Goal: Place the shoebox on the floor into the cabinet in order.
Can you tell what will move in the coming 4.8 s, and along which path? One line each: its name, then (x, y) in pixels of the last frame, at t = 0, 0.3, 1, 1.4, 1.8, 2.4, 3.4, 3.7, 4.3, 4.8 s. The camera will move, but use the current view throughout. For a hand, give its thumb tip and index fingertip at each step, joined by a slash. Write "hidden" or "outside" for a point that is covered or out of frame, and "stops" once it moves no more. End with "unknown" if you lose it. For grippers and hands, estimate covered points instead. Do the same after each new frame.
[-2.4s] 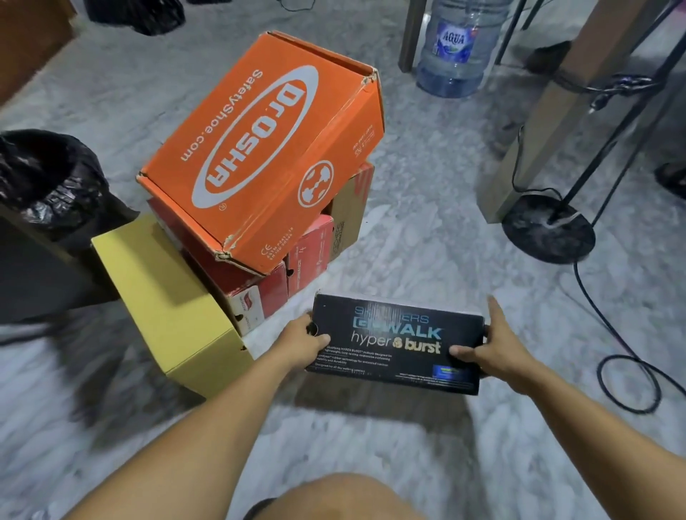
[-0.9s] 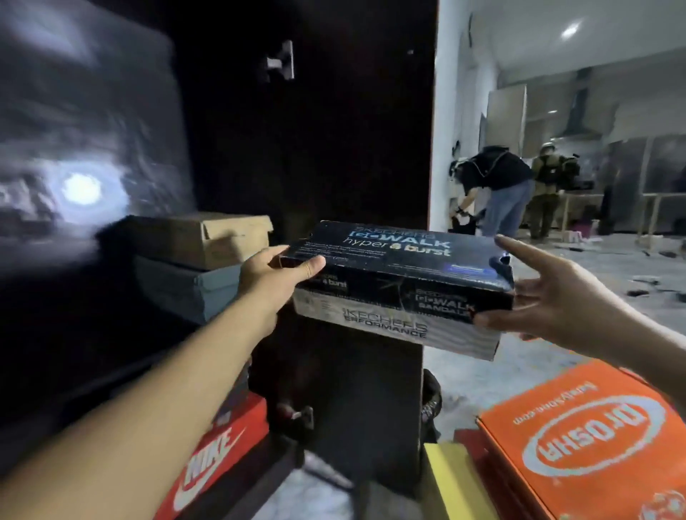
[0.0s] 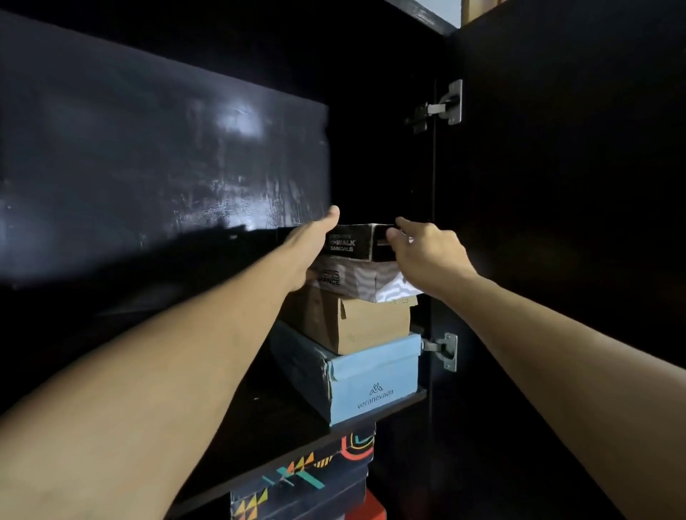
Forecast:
black Skechers GoWalk shoebox: (359, 261) (352, 260) (359, 259) (346, 253) stops
left hand: (347, 198)/(335, 230) (368, 238)/(323, 219) (363, 247)/(322, 216) (511, 321)/(481, 297) outside outside unknown
right hand: (392, 227)/(397, 223) (398, 256)/(379, 222) (420, 278)/(407, 238) (599, 387)/(589, 364) outside unknown

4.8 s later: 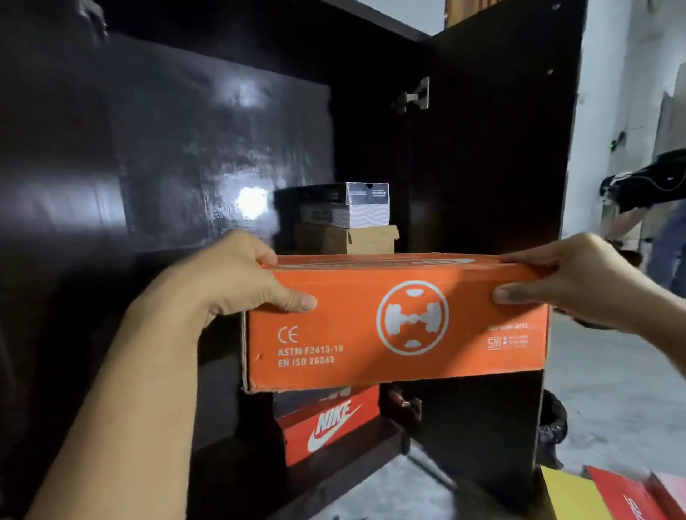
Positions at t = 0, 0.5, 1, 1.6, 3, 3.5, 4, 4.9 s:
orange Dr. Osha shoebox: (397, 319) (287, 299) (257, 296) (243, 289) hidden hidden hidden hidden
left hand: (321, 306)/(289, 260) (212, 300)/(191, 273) (255, 314)/(237, 274) (225, 319)/(219, 269) (618, 512)/(589, 479) outside outside outside
right hand: (495, 299)/(493, 263) (353, 298)/(352, 275) (312, 296)/(311, 273) (305, 306)/(283, 266) outside outside outside unknown

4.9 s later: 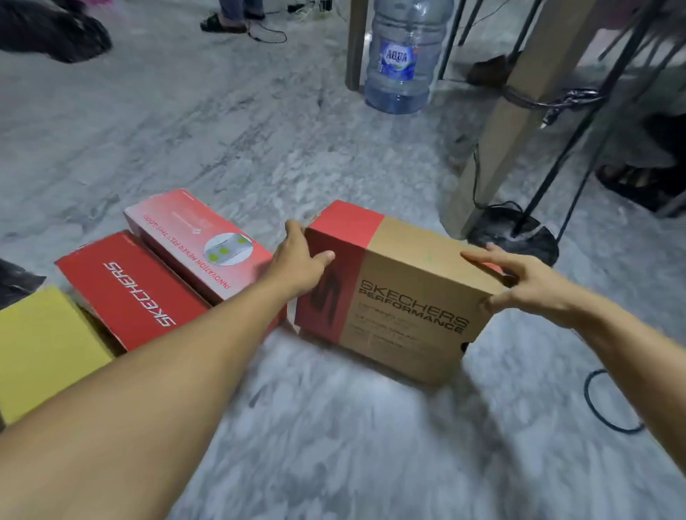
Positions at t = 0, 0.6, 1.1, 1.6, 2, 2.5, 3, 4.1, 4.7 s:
tan and red Skechers Performance shoebox: (397, 295) (412, 281) (421, 220) hidden hidden hidden hidden hidden hidden
left hand: (329, 251)/(305, 238) (352, 312)/(319, 264) (349, 268)/(299, 197) unknown
right hand: (480, 312)/(457, 258) (466, 287)/(477, 271) (471, 259)/(500, 216) (391, 203)/outside unknown

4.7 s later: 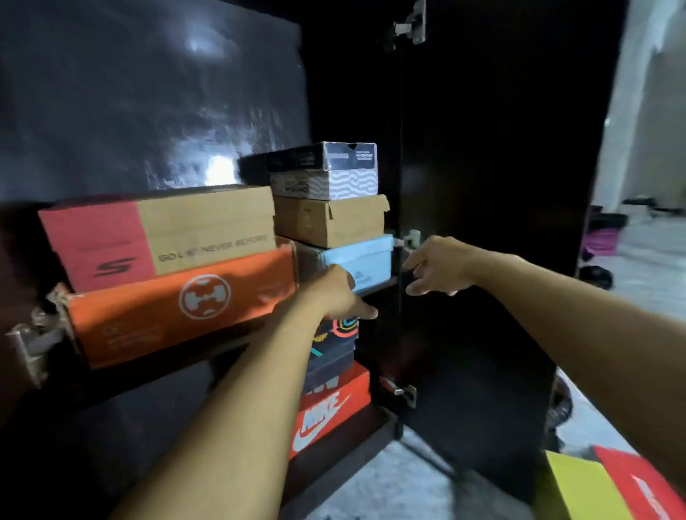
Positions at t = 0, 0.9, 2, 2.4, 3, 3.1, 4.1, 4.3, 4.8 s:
coral GoWalk 4 shoebox: outside outside outside outside outside outside outside outside (418, 209)
left hand: (377, 313)/(352, 303) outside outside outside outside outside outside/(647, 361) (568, 358)/(536, 310) (330, 227)/(289, 175)
right hand: (405, 291)/(405, 277) outside outside unknown

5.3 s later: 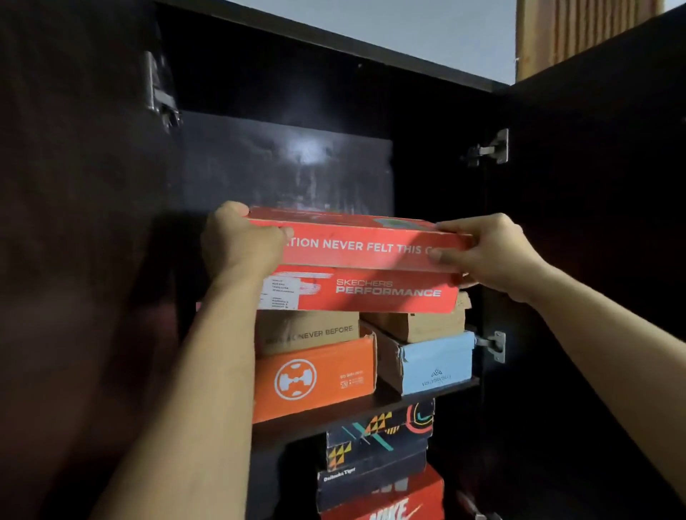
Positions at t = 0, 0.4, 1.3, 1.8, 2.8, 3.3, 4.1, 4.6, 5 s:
coral GoWalk 4 shoebox: (348, 261) (299, 256) (274, 256) stops
left hand: (290, 228)/(256, 210) (238, 239)/(215, 225) (278, 309)/(251, 264) (402, 334)/(375, 324) outside outside outside outside unknown
right hand: (431, 259)/(435, 228) (358, 244)/(366, 220) (343, 289)/(337, 249) (422, 318)/(423, 287) outside outside unknown

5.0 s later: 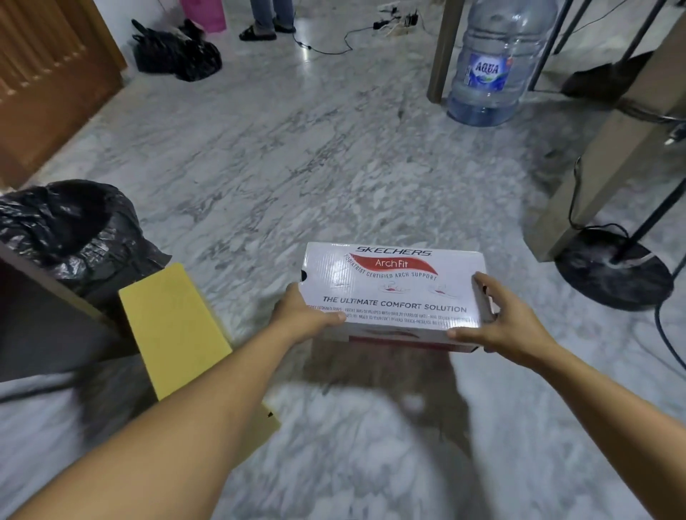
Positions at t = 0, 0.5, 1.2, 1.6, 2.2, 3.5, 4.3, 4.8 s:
red and white Skechers ArchFit shoebox: (394, 293) (303, 160) hidden hidden hidden hidden hidden hidden
left hand: (350, 321)/(332, 300) (203, 180)/(165, 169) unknown
right hand: (446, 338)/(471, 276) (428, 181)/(477, 120) unknown

